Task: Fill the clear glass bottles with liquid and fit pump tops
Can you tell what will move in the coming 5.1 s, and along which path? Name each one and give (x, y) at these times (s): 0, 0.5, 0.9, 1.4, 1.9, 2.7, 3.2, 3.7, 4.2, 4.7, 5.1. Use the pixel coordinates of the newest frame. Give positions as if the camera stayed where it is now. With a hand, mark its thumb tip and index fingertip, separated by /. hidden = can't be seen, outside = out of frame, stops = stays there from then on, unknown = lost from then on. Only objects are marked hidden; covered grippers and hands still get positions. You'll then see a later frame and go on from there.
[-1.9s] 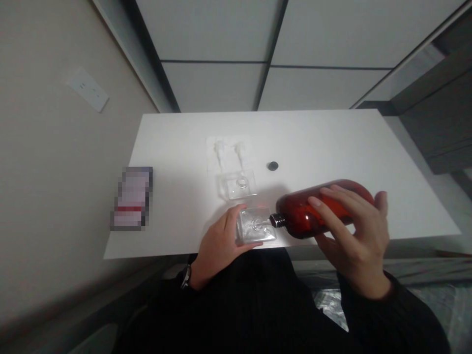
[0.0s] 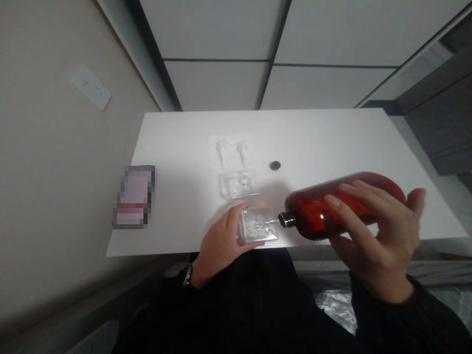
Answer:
large amber bottle: (341, 206) (343, 206) (345, 206) (346, 205) (348, 206) (344, 204) (341, 206) (327, 202) (334, 205) (331, 203) (331, 202)
clear square glass bottle: (258, 224) (258, 225) (258, 224) (258, 225) (258, 226) (259, 225) (259, 225) (255, 224) (205, 211) (214, 192) (225, 190)
left hand: (260, 243)/(248, 207) (260, 243)/(249, 206) (260, 243)/(249, 207) (260, 243)/(249, 207) (258, 243)/(248, 207) (260, 243)/(248, 207) (259, 243)/(248, 207) (257, 243)/(248, 209) (213, 226)/(196, 195) (219, 207)/(206, 177) (237, 202)/(232, 160)
right hand: (337, 210)/(331, 198) (337, 212)/(333, 199) (340, 211)/(334, 198) (337, 210)/(333, 202) (343, 211)/(334, 201) (341, 210)/(330, 198) (334, 211)/(331, 199) (306, 214)/(337, 183) (314, 212)/(336, 187) (314, 212)/(332, 188) (312, 210)/(328, 191)

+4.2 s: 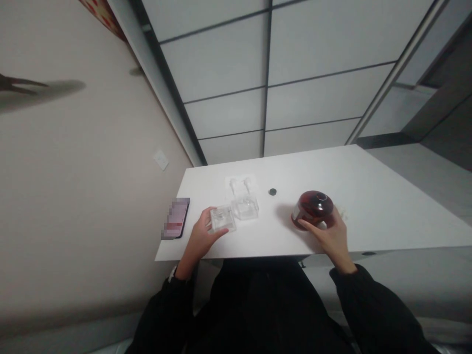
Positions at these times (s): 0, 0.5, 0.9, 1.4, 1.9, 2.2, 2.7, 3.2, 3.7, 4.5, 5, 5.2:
large amber bottle: (313, 211) (311, 211) (312, 211) (298, 200) (289, 195) (288, 193) (290, 192) (290, 192) (291, 191) (293, 187) stops
clear square glass bottle: (222, 219) (228, 210) (235, 206) (245, 214) stops
clear square glass bottle: (246, 207) (246, 207) (251, 207) (263, 211) (258, 205) stops
left hand: (226, 228)/(216, 211) (231, 219)/(223, 200) (244, 215)/(238, 187) (253, 227)/(250, 193) stops
right hand: (297, 217)/(313, 199) (298, 218)/(312, 200) (298, 217)/(311, 204) (299, 206)/(303, 182) (294, 201)/(282, 184) (293, 199)/(279, 184) (295, 198)/(278, 184) (297, 199)/(277, 186) stops

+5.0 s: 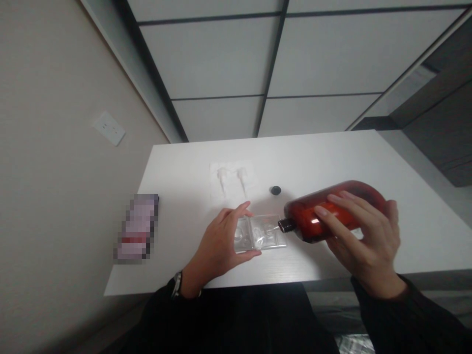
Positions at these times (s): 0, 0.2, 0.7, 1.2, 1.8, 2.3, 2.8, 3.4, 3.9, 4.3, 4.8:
large amber bottle: (334, 211) (334, 211) (336, 210) (343, 208) (347, 208) (342, 209) (346, 209) (351, 206) stops
right hand: (329, 215)/(317, 208) (328, 215)/(319, 207) (328, 214)/(319, 208) (331, 213)/(322, 209) (333, 211)/(321, 206) (333, 213)/(321, 210) (333, 213)/(324, 211) (335, 209)/(324, 209) stops

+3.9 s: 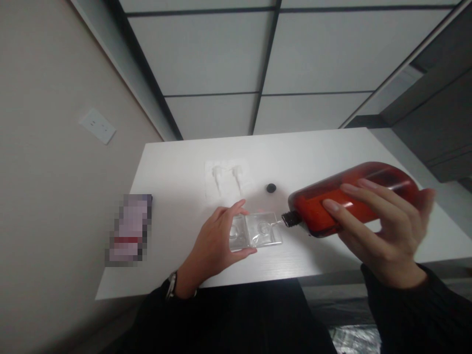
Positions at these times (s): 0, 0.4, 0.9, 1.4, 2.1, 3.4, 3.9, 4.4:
large amber bottle: (351, 200) (351, 199) (351, 199) (348, 198) (341, 197) (324, 199) (316, 201) (311, 219)
right hand: (336, 204)/(322, 203) (334, 204)/(320, 203) (334, 204)/(323, 204) (342, 203)/(326, 204) (339, 205)/(308, 209) (327, 211)/(282, 219) (323, 211)/(277, 220) (313, 220)/(265, 226)

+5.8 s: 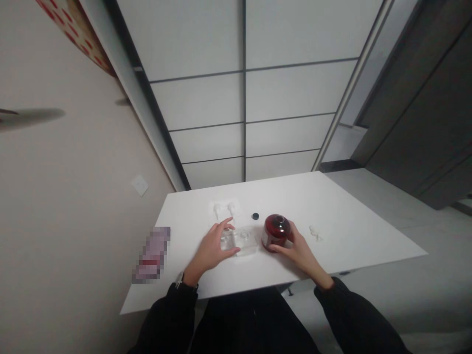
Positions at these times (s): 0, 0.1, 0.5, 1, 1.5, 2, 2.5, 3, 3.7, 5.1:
large amber bottle: (276, 233) (272, 230) (261, 225) stops
small black bottle cap: (255, 215) (255, 215) (255, 215) (255, 214) (270, 208) (266, 215) (265, 214) stops
left hand: (237, 248)/(234, 219) (235, 246)/(231, 218) (231, 243)/(227, 216) (231, 247)/(228, 216) (229, 251)/(228, 217) (230, 255)/(228, 218) (232, 254)/(228, 219) (230, 250)/(227, 216) (217, 214)/(213, 202) (219, 222)/(218, 216)
right hand: (269, 245)/(276, 220) (265, 243)/(271, 217) (262, 247)/(263, 211) (258, 215)/(247, 213) (268, 207)/(266, 203) (264, 215)/(258, 212) (262, 212)/(259, 206) unknown

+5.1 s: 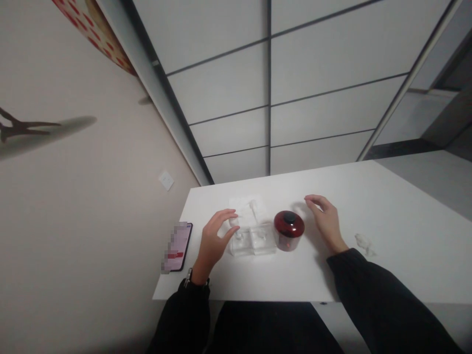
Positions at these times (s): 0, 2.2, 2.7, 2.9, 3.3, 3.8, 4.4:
white pump top: (239, 209) (239, 209) (239, 209) (239, 209) (240, 236) stops
left hand: (238, 225)/(237, 219) (248, 246)/(242, 228) (249, 247)/(243, 227) (249, 247)/(243, 228) (250, 247)/(244, 230) (242, 240)/(240, 227) (243, 238)/(237, 232)
right hand: (306, 200)/(306, 200) (261, 306)/(242, 308) (264, 262)/(253, 241) (262, 264)/(248, 244) stops

